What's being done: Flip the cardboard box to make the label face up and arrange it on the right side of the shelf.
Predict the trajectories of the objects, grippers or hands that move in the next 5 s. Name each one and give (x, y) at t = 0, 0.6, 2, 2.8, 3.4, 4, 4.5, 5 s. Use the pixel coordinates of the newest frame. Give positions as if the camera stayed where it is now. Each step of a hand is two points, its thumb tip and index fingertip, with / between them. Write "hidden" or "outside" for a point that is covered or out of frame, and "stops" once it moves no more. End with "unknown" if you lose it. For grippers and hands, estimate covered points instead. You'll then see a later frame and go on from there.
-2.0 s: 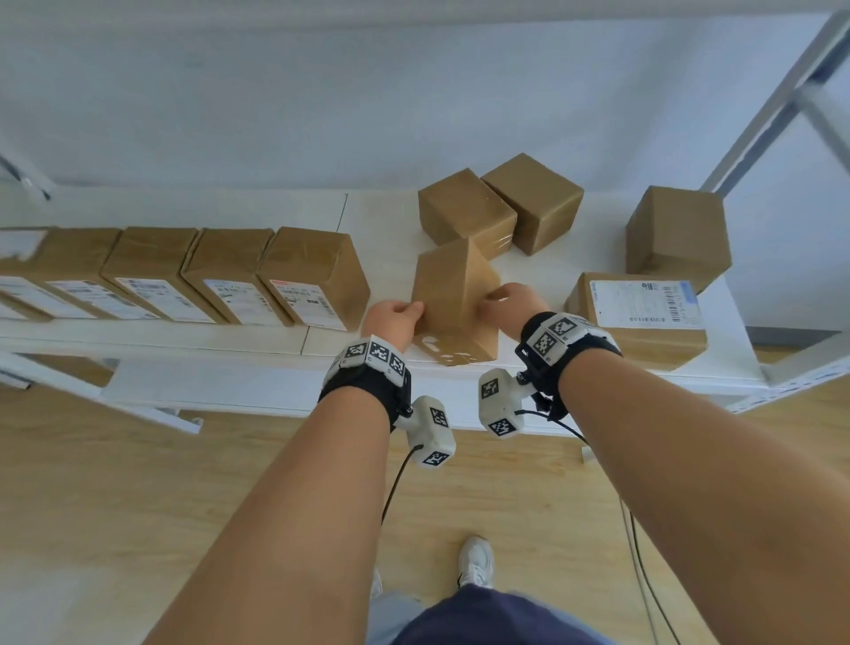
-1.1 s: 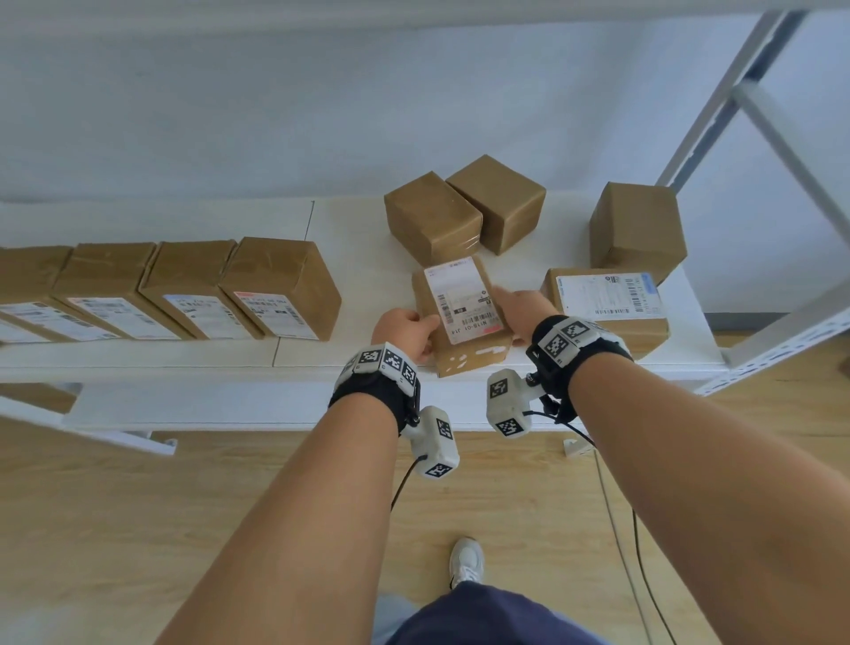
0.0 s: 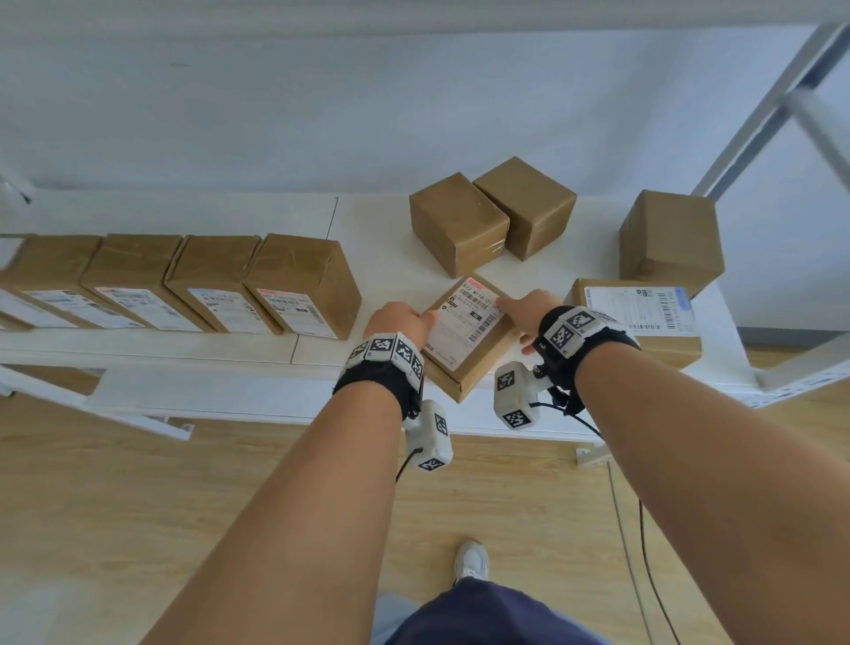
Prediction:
cardboard box with torn white patches: (466, 334) (446, 305) (383, 289) (400, 293) (366, 284) stops
cardboard box with white label: (458, 223) (458, 223) (458, 223) (458, 223) (458, 215) (462, 226) (496, 233) (500, 274)
left hand: (433, 309)/(423, 334) (404, 295)/(412, 300) (296, 289)/(305, 260) (368, 260)/(380, 232) (461, 252)/(453, 251) (460, 268)/(453, 264) (486, 253)/(480, 196) (464, 277)/(470, 249)
right hand: (497, 298)/(508, 320) (459, 280)/(468, 253) (380, 271)/(412, 257) (472, 273)/(484, 267) (522, 236)/(516, 242) (517, 241)/(514, 229) (542, 206)/(532, 186) (543, 252)/(531, 232)

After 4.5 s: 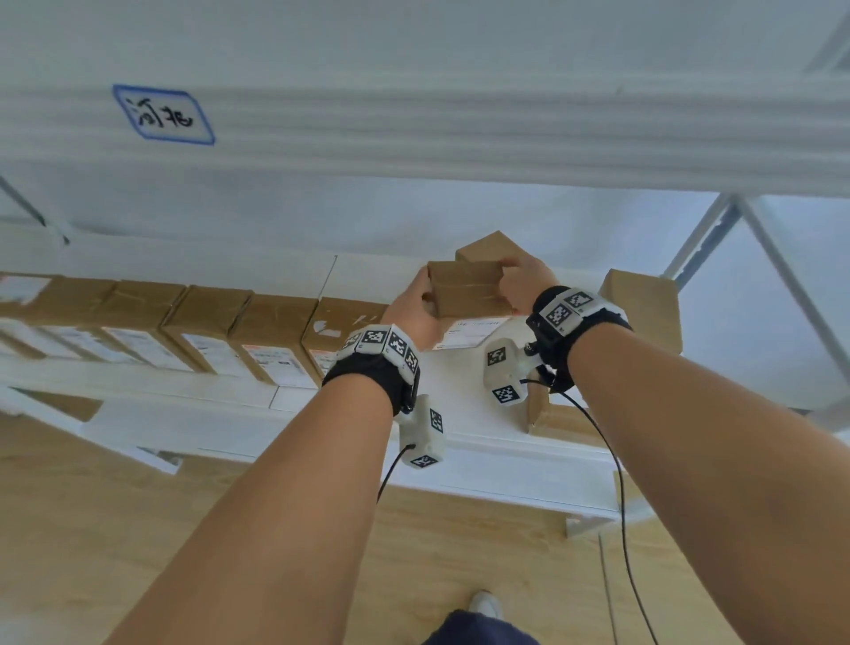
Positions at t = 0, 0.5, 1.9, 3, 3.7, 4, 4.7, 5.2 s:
cardboard box with white label: (467, 301) (465, 342) (418, 356) stops
cardboard box with blue-cornered label: (558, 416) (558, 416) (558, 416) (604, 410) (617, 410) (608, 419) (574, 372) (553, 373)
left hand: (446, 322)/(445, 271) (425, 341)/(435, 316) (345, 356)/(370, 335) (527, 378)/(536, 355) (554, 380)/(548, 372) (558, 391)/(542, 392) (518, 367)/(510, 343) (483, 363)/(488, 327)
right hand: (502, 282)/(498, 263) (497, 325)/(489, 306) (443, 353)/(450, 341) (642, 412)/(658, 399) (633, 399)/(621, 370) (622, 382)/(638, 406) (578, 353)/(580, 332) (561, 349)/(560, 357)

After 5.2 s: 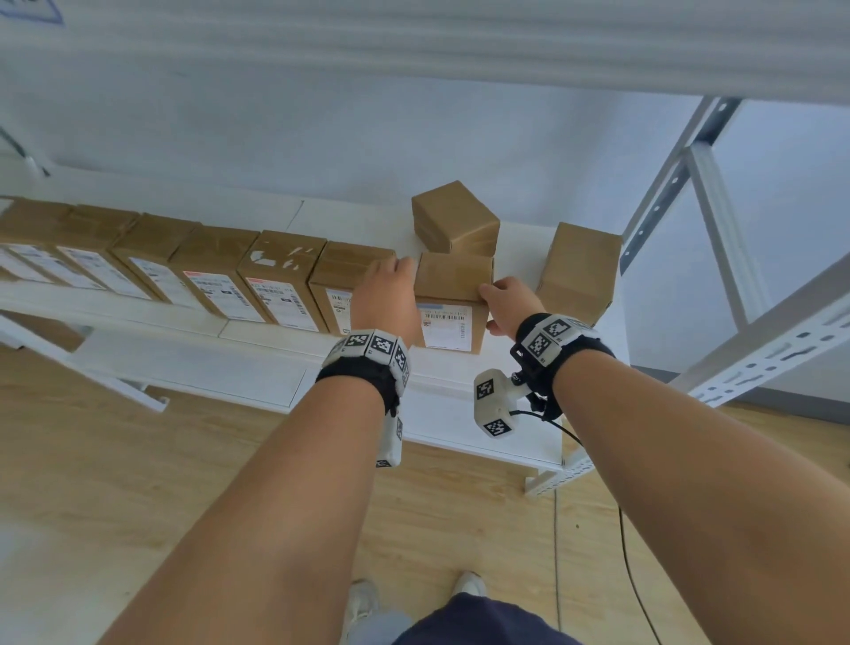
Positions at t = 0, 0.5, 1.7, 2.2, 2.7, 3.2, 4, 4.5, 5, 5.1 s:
cardboard box with blue-cornered label: (450, 301) (422, 298) (449, 296) (441, 296) (445, 293) (437, 297) (420, 287) stops
cardboard box with red-marked label: (456, 219) (456, 219) (450, 218) (452, 220) (490, 207) (517, 213) (543, 246) (545, 292) (568, 342) (569, 343)
left hand: (399, 295)/(409, 261) (359, 289)/(376, 272) (422, 233)/(419, 217) (412, 238)/(410, 227) (423, 225)/(421, 213) (443, 243)/(438, 240) (537, 267)/(500, 264) (499, 287)/(481, 231) (537, 365)/(537, 302) (554, 374)/(528, 316)
right hand: (480, 287)/(482, 297) (449, 283)/(454, 292) (456, 241)/(479, 215) (446, 251)/(478, 218) (476, 220)/(521, 194) (514, 207)/(541, 222) (586, 295)/(589, 271) (573, 323)/(604, 275) (610, 347)/(606, 280) (624, 304)/(646, 274)

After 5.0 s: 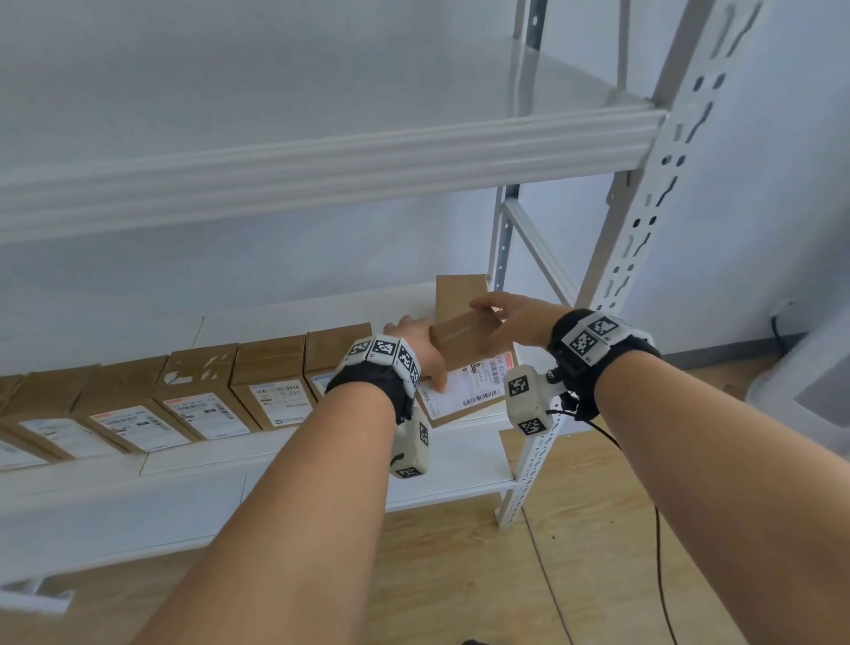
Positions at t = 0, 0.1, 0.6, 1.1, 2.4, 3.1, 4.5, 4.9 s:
cardboard box with red-marked label: (466, 364) (469, 364) (466, 351) (433, 357) (421, 344) (422, 336) (426, 353) (426, 353)
cardboard box with pale blue label: (461, 293) (461, 293) (461, 293) (461, 293) (458, 298) (466, 295) (437, 257) (438, 271)
left hand: (443, 387)/(431, 340) (458, 390)/(428, 353) (460, 369)/(441, 356) (411, 354)/(406, 342) (406, 326)/(403, 308) (413, 330)/(411, 317) (422, 279)/(403, 278) (410, 265)/(373, 272)
right hand: (489, 356)/(472, 309) (487, 322)/(497, 297) (501, 316)/(494, 338) (459, 353)/(461, 355) (461, 326)/(473, 315) (436, 322)/(462, 298) (478, 268)/(472, 256) (462, 278)/(458, 280)

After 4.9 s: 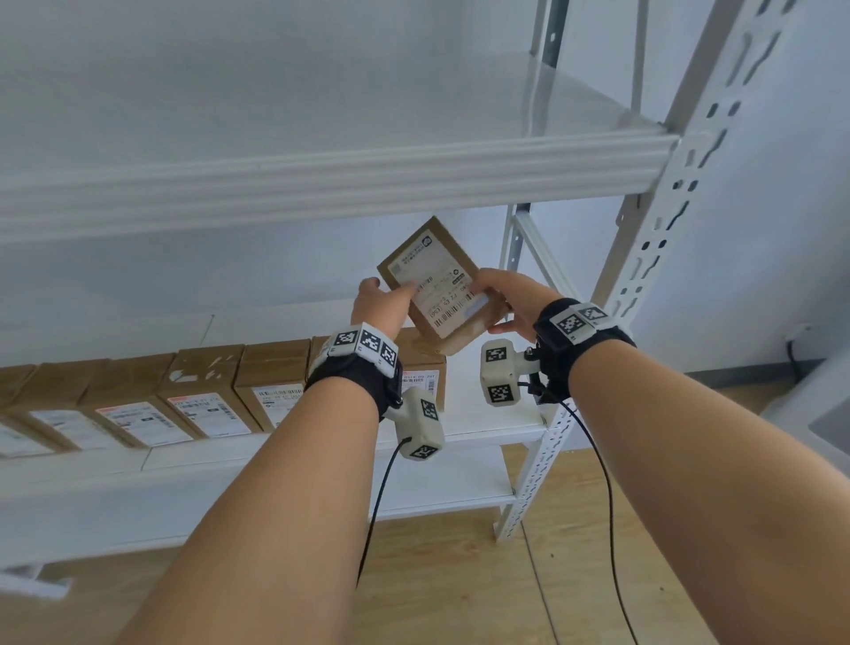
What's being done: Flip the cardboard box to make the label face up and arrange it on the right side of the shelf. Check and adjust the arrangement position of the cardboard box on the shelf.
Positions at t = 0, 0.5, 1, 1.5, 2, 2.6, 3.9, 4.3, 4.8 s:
cardboard box with pale blue label: (442, 285) (438, 297) (460, 269) (494, 299) (496, 320) (474, 357) (475, 362) (468, 361) (480, 358)
left hand: (416, 277)/(380, 281) (402, 257)/(398, 285) (438, 277)/(426, 293) (455, 290)/(468, 268) (459, 308)/(464, 303) (432, 353)/(441, 339) (430, 353)/(425, 338) (395, 352)/(388, 331) (307, 387)/(299, 339)
right hand: (467, 292)/(464, 293) (476, 289)/(477, 293) (489, 274)/(500, 291) (512, 290)/(528, 247) (516, 308)/(519, 272) (495, 355)/(488, 321) (496, 367)/(482, 326) (474, 364)/(465, 319) (383, 375)/(376, 331)

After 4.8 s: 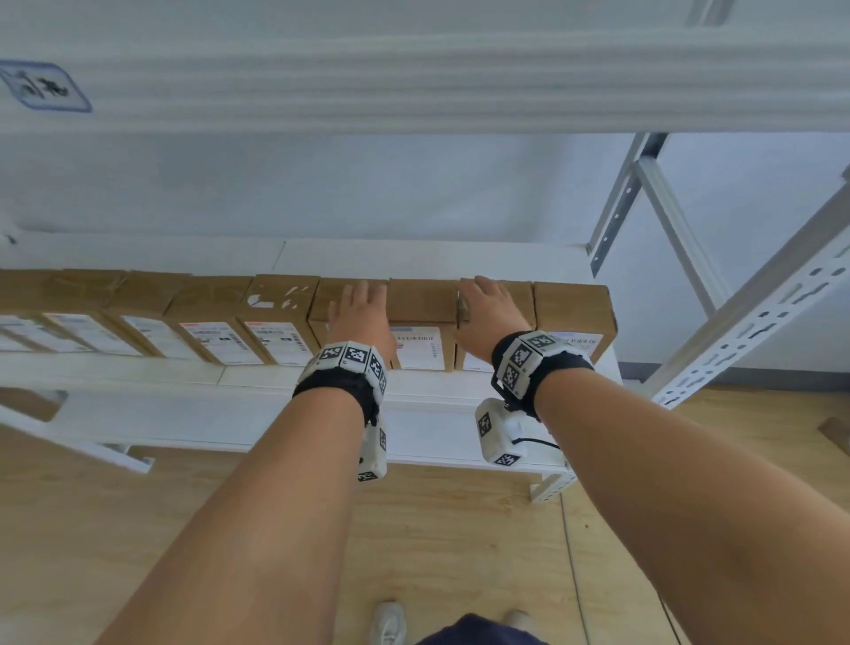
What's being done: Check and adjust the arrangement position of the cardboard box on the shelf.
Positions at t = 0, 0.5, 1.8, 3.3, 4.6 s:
cardboard box with torn white patches: (280, 318) (280, 318) (280, 318) (275, 311) (271, 297)
cardboard box with white label: (340, 309) (349, 310) (351, 308) (335, 306) (322, 309)
left hand: (385, 331)/(380, 279) (398, 329)/(399, 277) (217, 335)/(233, 275) (222, 326)/(219, 268) (137, 326)/(157, 282)
right hand: (467, 330)/(464, 280) (445, 331)/(459, 284) (302, 332)/(312, 274) (286, 328)/(290, 271) (190, 317)/(202, 278)

